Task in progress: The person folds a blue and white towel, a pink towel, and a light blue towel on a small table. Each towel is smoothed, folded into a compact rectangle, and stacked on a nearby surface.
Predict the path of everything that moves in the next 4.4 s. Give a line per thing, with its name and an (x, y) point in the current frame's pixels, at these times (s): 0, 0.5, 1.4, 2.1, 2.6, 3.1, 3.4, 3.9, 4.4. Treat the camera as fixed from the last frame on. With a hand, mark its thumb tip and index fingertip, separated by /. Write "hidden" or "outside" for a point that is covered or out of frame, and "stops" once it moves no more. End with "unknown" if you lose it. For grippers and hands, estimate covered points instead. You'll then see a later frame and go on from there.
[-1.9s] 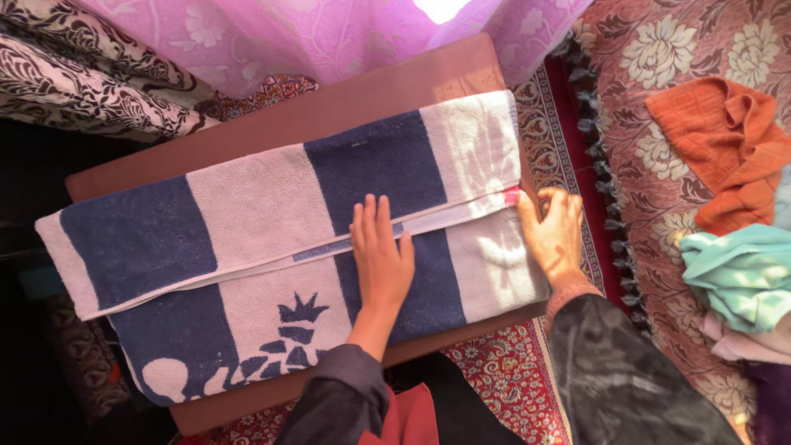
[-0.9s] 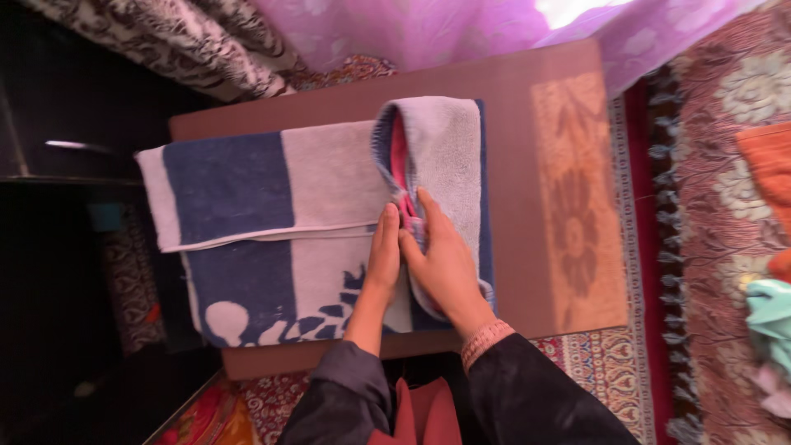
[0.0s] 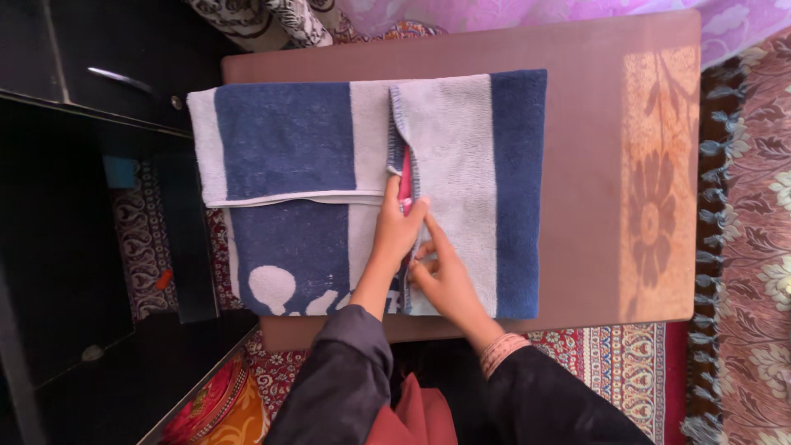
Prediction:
blue and white towel: (373, 198) (366, 173) (380, 169) (403, 177) (482, 197) (407, 188) (376, 184) (384, 205) (413, 225)
left hand: (428, 194)/(411, 170) (422, 235)/(400, 224) (438, 247)/(410, 199) (465, 241)/(438, 197) (529, 242)/(516, 219) (382, 232)/(400, 226) (356, 247)/(358, 222) (363, 250)/(356, 239) (369, 255)/(330, 243)
right hand: (416, 267)/(426, 213) (425, 91)/(403, 47) (412, 147)/(418, 96) (538, 188)/(539, 171) (606, 196)/(616, 163) (379, 204)/(404, 163) (361, 198)/(387, 164) (385, 214)/(389, 193) (448, 243)/(446, 227)

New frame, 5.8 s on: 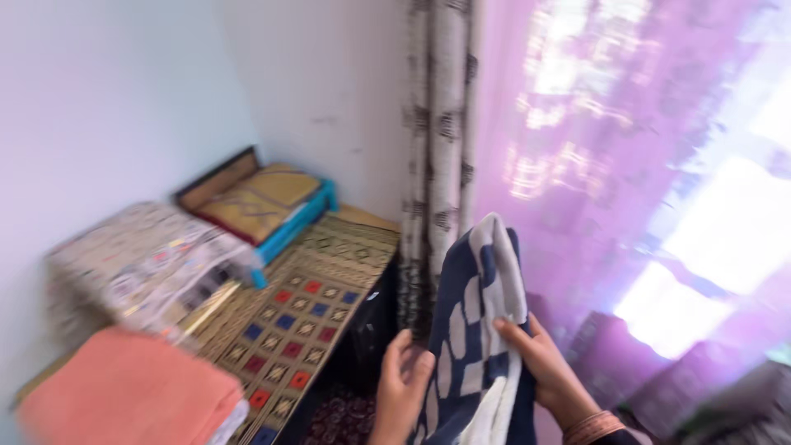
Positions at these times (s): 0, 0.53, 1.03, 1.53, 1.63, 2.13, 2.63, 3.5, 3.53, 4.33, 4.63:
blue and white towel: (476, 340) (301, 385) (135, 393) (138, 395) (133, 398) (154, 388) (124, 369) (122, 388) (123, 387) (132, 383) (132, 383)
left hand: (432, 354)/(412, 334) (218, 425)/(239, 402) (58, 441)/(54, 439) (82, 421)/(75, 439) (84, 418)/(72, 433) (109, 416)/(89, 421) (180, 397)/(149, 370) (186, 407)/(163, 379) (186, 407)/(164, 380) (122, 407)/(81, 415) (179, 390)/(146, 377)
right hand: (499, 324)/(496, 314) (335, 303)/(328, 319) (150, 318)/(185, 320) (180, 346)/(211, 335) (180, 341)/(204, 338) (212, 336)/(233, 336) (175, 364)/(174, 339) (146, 340)/(144, 325) (148, 343)/(146, 327) (215, 348)/(225, 316) (190, 381)/(213, 342)

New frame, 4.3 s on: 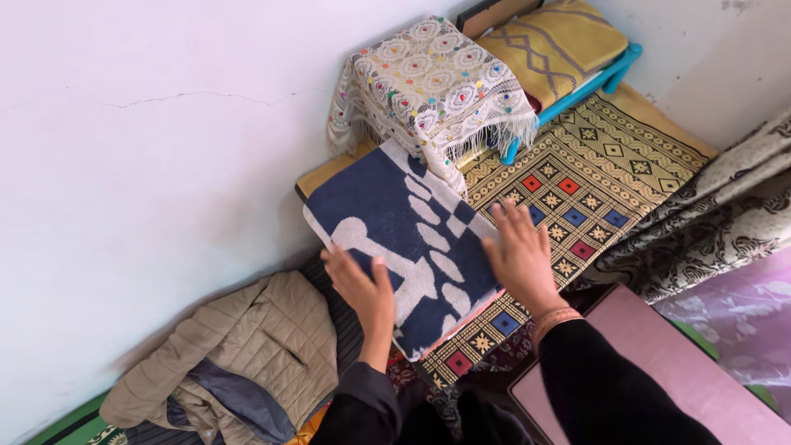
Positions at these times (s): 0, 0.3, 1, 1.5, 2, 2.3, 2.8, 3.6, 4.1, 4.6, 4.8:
left hand: (380, 257)/(338, 244) (435, 265)/(400, 234) (515, 291)/(479, 237) outside outside unknown
right hand: (484, 238)/(497, 203) (444, 258)/(468, 224) (540, 271)/(580, 241) outside outside unknown

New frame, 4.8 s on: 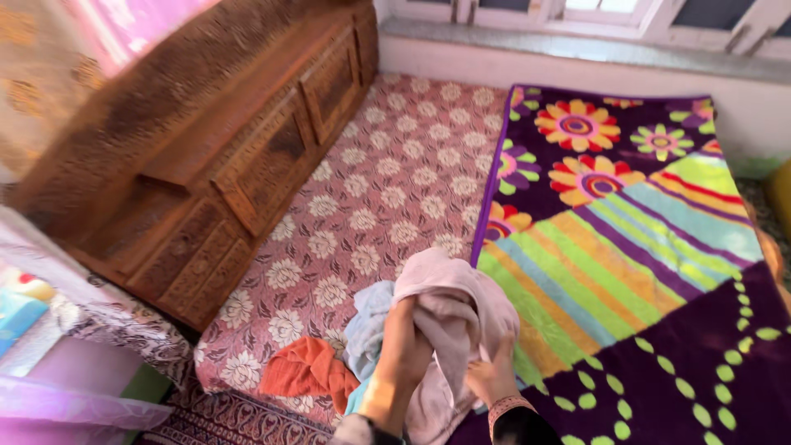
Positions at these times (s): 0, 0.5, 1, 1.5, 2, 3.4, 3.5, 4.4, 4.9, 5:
pink towel: (455, 328) (371, 375) outside hidden outside outside outside outside outside outside
left hand: (410, 291)/(426, 275) outside/(102, 410) outside unknown
right hand: (515, 332)/(465, 343) (436, 357)/(488, 298) outside outside outside outside outside (92, 436)/(99, 443) (263, 405)/(277, 398) (274, 413)/(287, 406)

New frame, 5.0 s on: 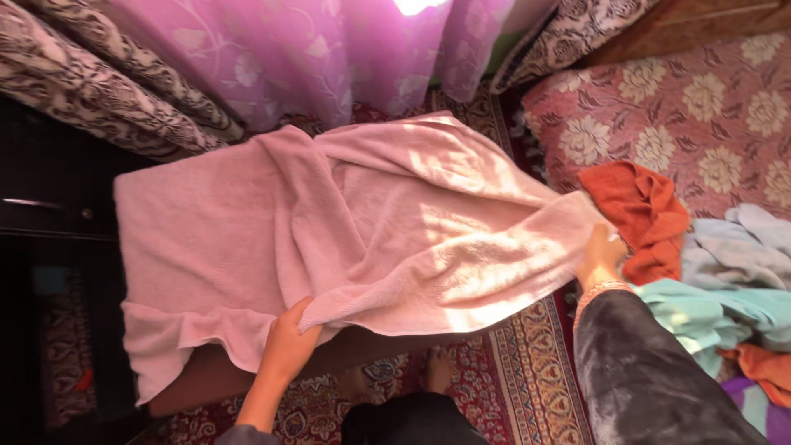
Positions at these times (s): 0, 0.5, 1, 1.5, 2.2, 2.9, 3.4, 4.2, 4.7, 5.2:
pink towel: (352, 241) (360, 240) (318, 234) (317, 242) (359, 217) (370, 240) (274, 436) outside outside outside
left hand: (319, 320)/(318, 300) (302, 326)/(306, 324) (213, 296)/(229, 288) (140, 354)/(158, 333) (330, 273)/(334, 264) (403, 297)/(402, 288) (358, 425)/(263, 333) unknown
right hand: (599, 226)/(598, 231) (368, 288)/(364, 274) (244, 328)/(234, 286) (261, 334)/(260, 310) (482, 272)/(498, 276) (567, 286)/(549, 280) (314, 415)/(288, 374) outside outside (319, 413)/(317, 388)

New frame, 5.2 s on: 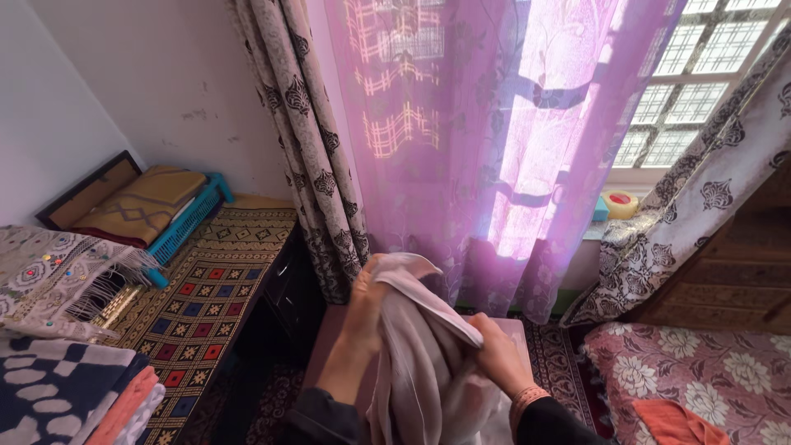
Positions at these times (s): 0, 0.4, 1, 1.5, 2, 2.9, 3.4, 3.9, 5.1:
pink towel: (423, 352) (440, 362) (453, 385) (460, 368) (458, 385) (462, 405) (423, 342) (385, 311) (410, 302)
left hand: (395, 265)/(398, 263) (365, 332)/(378, 309) (446, 323)/(460, 318) (422, 317)/(440, 318) (422, 326)/(439, 325) (434, 329)/(443, 343) (387, 304)/(380, 292) (384, 319)/(375, 300) (244, 251)/(243, 239)
right hand: (473, 342)/(474, 331) (550, 303)/(542, 297) (459, 328)/(460, 316) (519, 324)/(505, 327) (481, 339)/(475, 335) (467, 338)/(459, 331) (434, 226)/(438, 216) (378, 181)/(384, 175) (668, 200)/(680, 201)

